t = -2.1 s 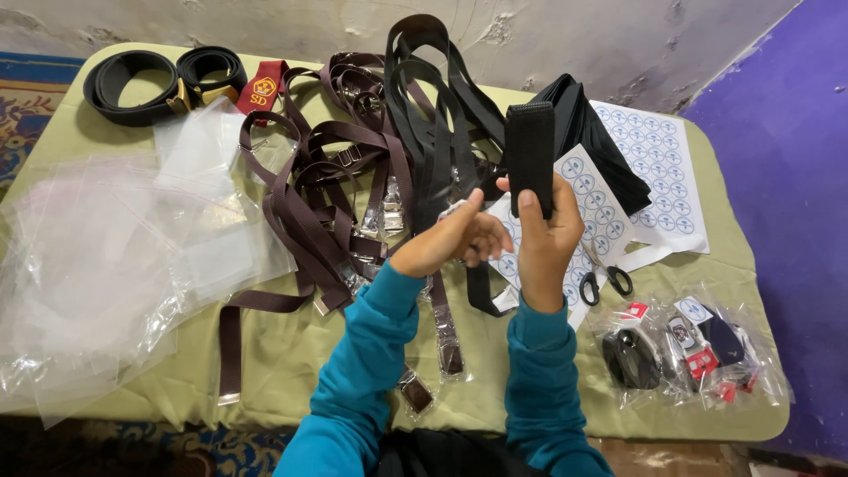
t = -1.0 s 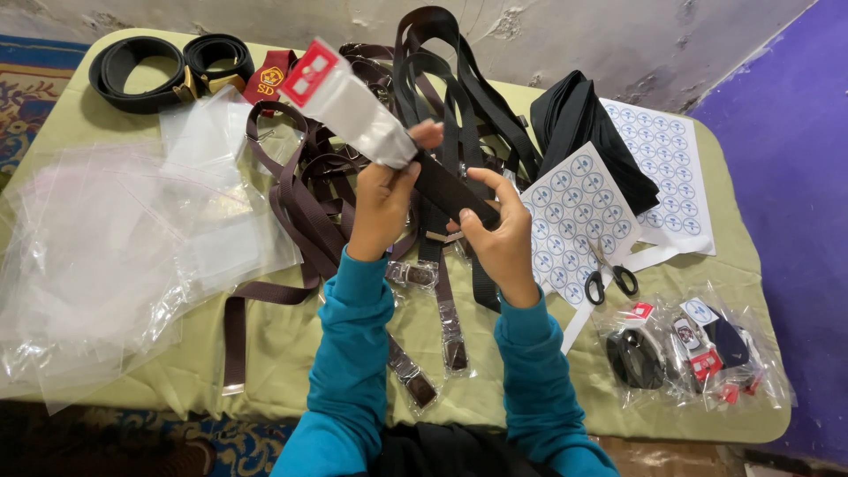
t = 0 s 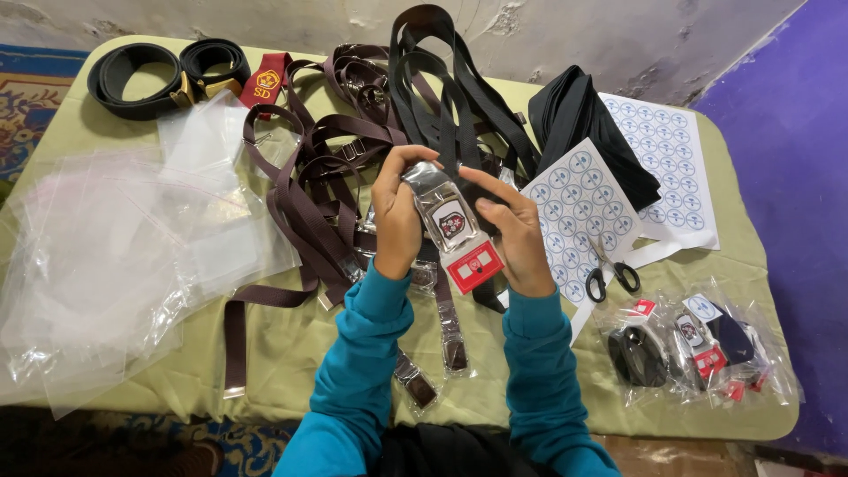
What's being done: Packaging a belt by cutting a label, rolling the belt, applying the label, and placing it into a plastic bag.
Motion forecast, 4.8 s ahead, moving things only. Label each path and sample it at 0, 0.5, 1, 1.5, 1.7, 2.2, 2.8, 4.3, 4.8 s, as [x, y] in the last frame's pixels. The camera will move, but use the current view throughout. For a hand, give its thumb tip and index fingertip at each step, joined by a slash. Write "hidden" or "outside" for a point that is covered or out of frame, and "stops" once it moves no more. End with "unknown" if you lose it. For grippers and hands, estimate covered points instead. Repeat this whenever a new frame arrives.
black belt with logo buckle and red tag: [447, 219] [460, 219] [429, 218] [405, 211] [392, 205] [420, 205] [431, 214] [460, 169] [447, 196]
left hand: [409, 191]/[435, 157] [442, 206]/[472, 162] [420, 182]/[414, 146] [413, 164]/[401, 142] [409, 158]/[398, 142] [360, 156]/[400, 153] [369, 158]/[420, 152] [471, 174]/[453, 153] [431, 165]/[400, 139]
right hand: [478, 205]/[461, 171] [485, 214]/[468, 180] [457, 213]/[461, 186] [441, 242]/[420, 220] [416, 254]/[413, 233] [438, 243]/[442, 235] [449, 252]/[466, 239] [467, 194]/[483, 150] [442, 201]/[439, 170]

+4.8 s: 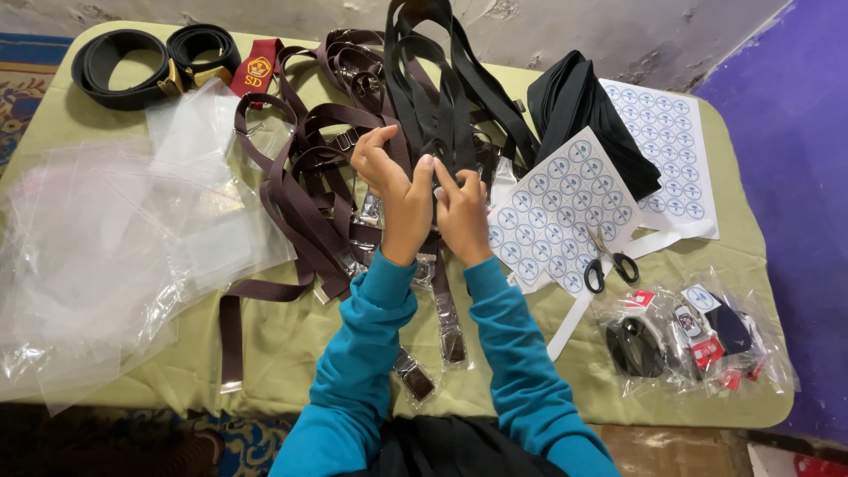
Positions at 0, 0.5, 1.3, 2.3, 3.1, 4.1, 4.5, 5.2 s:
black belt with logo buckle and red tag: [447, 188] [453, 177] [455, 170] [452, 172] [454, 171] [586, 258] [535, 239] [462, 196]
clear plastic bag: hidden hidden hidden [215, 233] [357, 120] [470, 186] [471, 180] [431, 177]
left hand: [430, 158]/[398, 131] [325, 134]/[328, 114] [198, 219]/[189, 219] [195, 222]/[193, 215] [360, 134]/[307, 100] [457, 188]/[463, 161] [437, 173]/[427, 138] [404, 151]/[389, 130]
right hand: [441, 194]/[439, 162] [443, 193]/[440, 161] [441, 194]/[456, 161] [443, 192]/[452, 164] [443, 192]/[455, 164] [532, 288]/[568, 233] [494, 249]/[526, 203] [454, 229]/[468, 177]

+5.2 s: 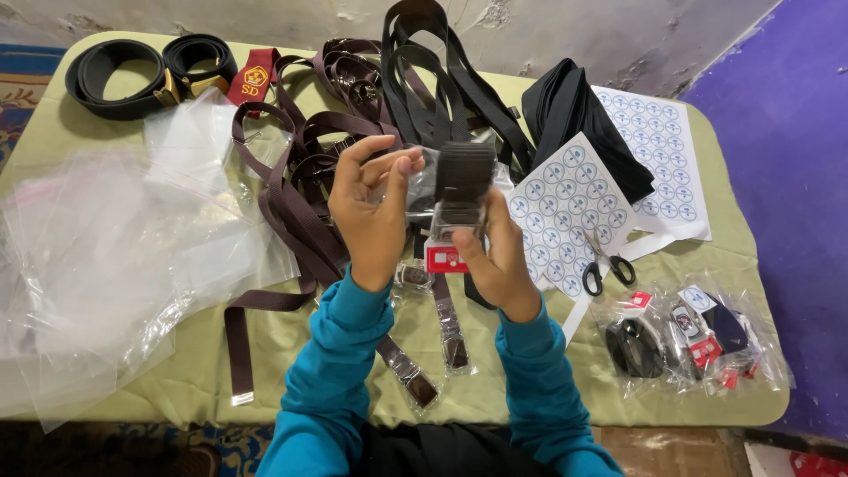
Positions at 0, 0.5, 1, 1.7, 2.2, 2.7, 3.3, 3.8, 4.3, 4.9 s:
black belt with logo buckle and red tag: [461, 201] [426, 194] [448, 211] [470, 221] [490, 194] [468, 172] [466, 164] [488, 159] [463, 162] [440, 165]
clear plastic bag: [431, 183] [449, 145] [439, 172] [448, 124] [460, 144] [409, 156] [446, 136] [425, 123] [414, 120] [400, 123]
left hand: [404, 157]/[389, 137] [389, 148]/[376, 136] [383, 166]/[401, 174] [418, 188]/[434, 128] [450, 196]/[475, 140] [459, 197]/[496, 165] [517, 221]/[533, 210] [408, 169]/[421, 137] [457, 179]/[418, 114] [428, 174]/[410, 114]
right hand: [454, 234]/[467, 183] [423, 228]/[445, 183] [457, 225]/[465, 188] [489, 196]/[473, 180] [501, 180]/[494, 158] [486, 189]/[474, 159] [464, 193]/[485, 145] [523, 194]/[523, 149] [474, 206]/[502, 144] [449, 219]/[469, 166]

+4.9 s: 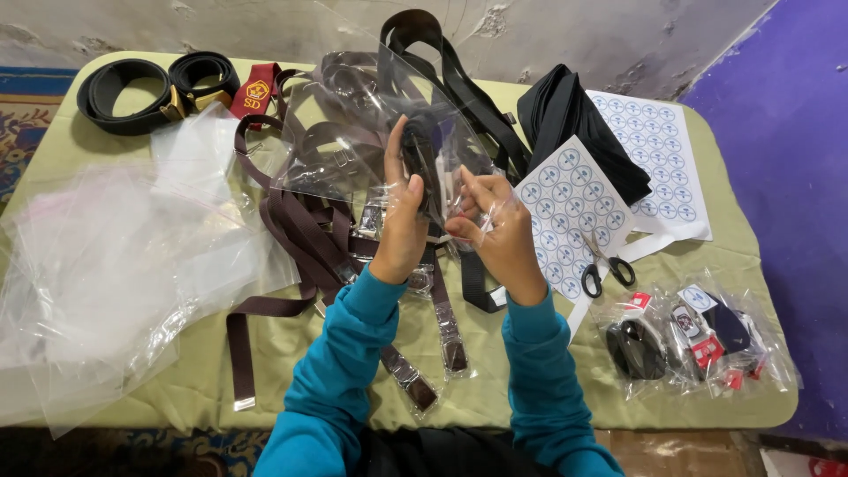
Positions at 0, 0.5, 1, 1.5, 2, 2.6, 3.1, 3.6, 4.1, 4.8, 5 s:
black belt with logo buckle and red tag: [431, 170] [445, 158] [439, 151] [454, 145] [506, 146] [489, 152] [489, 149] [495, 154] [479, 157] [458, 144] [463, 159]
clear plastic bag: [391, 130] [410, 121] [427, 122] [450, 122] [492, 148] [477, 168] [480, 169] [486, 182] [476, 186] [466, 175] [466, 183]
left hand: [418, 178]/[400, 120] [446, 187]/[431, 134] [468, 202]/[451, 157] [473, 228]/[429, 123] [510, 280]/[464, 155] [456, 231]/[459, 157] [492, 251]/[473, 165] [492, 258]/[483, 182] [444, 202]/[470, 189] [449, 224]/[441, 142] [355, 196]/[430, 138]
right hand: [442, 222]/[461, 170] [463, 200]/[477, 148] [474, 190]/[468, 178] [441, 214]/[422, 198] [493, 240]/[472, 194] [462, 212]/[450, 198] [465, 216]/[459, 171] [460, 225]/[445, 189] [460, 239]/[435, 202] [488, 193]/[505, 165] [484, 194]/[518, 155]

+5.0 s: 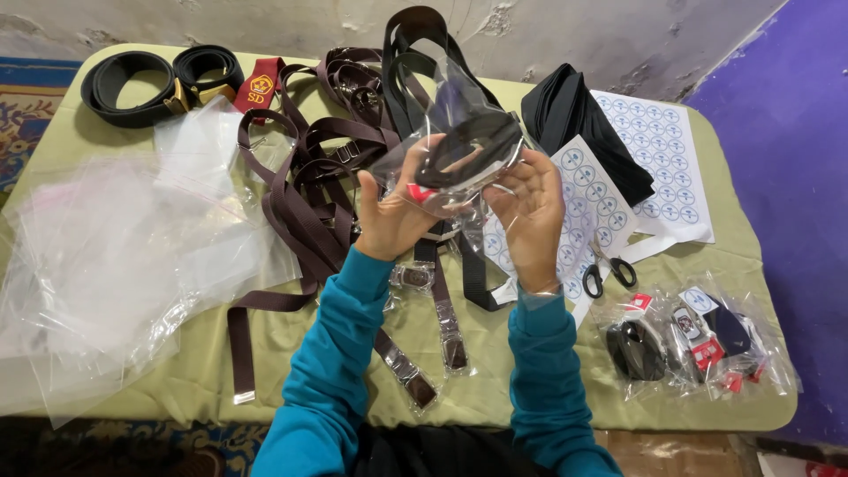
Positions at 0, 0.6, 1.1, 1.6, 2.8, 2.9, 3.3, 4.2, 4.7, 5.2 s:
black belt with logo buckle and red tag: [468, 155] [457, 161] [438, 182] [435, 178] [436, 152] [432, 150] [408, 140] [392, 135] [400, 130] [404, 140]
clear plastic bag: [470, 179] [470, 185] [457, 188] [450, 186] [450, 174] [448, 174] [462, 168] [456, 158] [462, 165] [446, 190]
left hand: [359, 190]/[435, 134] [449, 228]/[441, 125] [446, 251]/[431, 122] [435, 243]/[439, 199] [437, 206]/[442, 169] [437, 201]/[440, 159] [404, 160]/[425, 150] [395, 156]/[415, 144] [392, 159]/[418, 140] [385, 162]/[415, 147]
right hand: [488, 191]/[522, 152] [450, 204]/[504, 139] [443, 216]/[484, 146] [436, 222]/[483, 149] [455, 196]/[470, 160] [455, 194]/[476, 151] [485, 218]/[463, 190] [553, 202]/[533, 176] [545, 190]/[539, 156] [593, 215]/[581, 202]

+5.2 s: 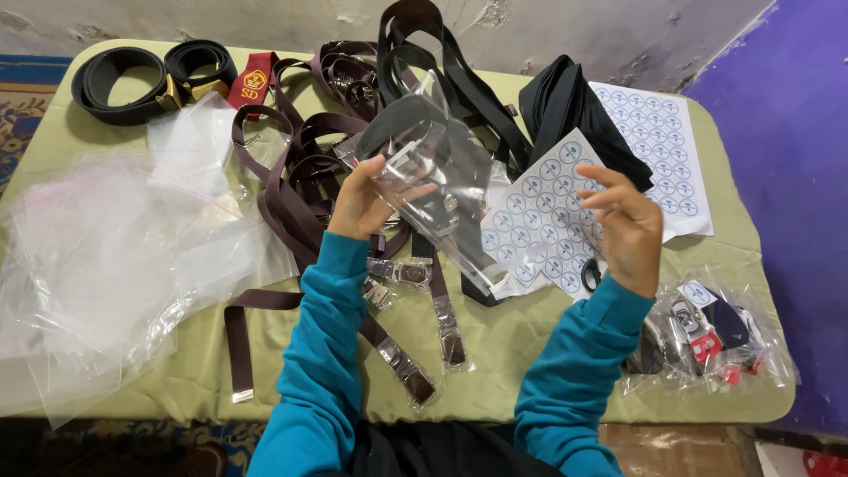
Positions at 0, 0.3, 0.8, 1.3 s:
black belt with logo buckle and red tag: [400, 135] [436, 178] [451, 192] [443, 195]
clear plastic bag: [444, 186] [439, 245] [451, 253] [442, 237]
left hand: [381, 158]/[412, 142] [415, 196]/[440, 171] [436, 210]/[457, 193] [432, 202]/[434, 191]
right hand: [593, 209]/[580, 196] [533, 199]/[518, 198] [509, 190]/[507, 203] [493, 190]/[492, 204]

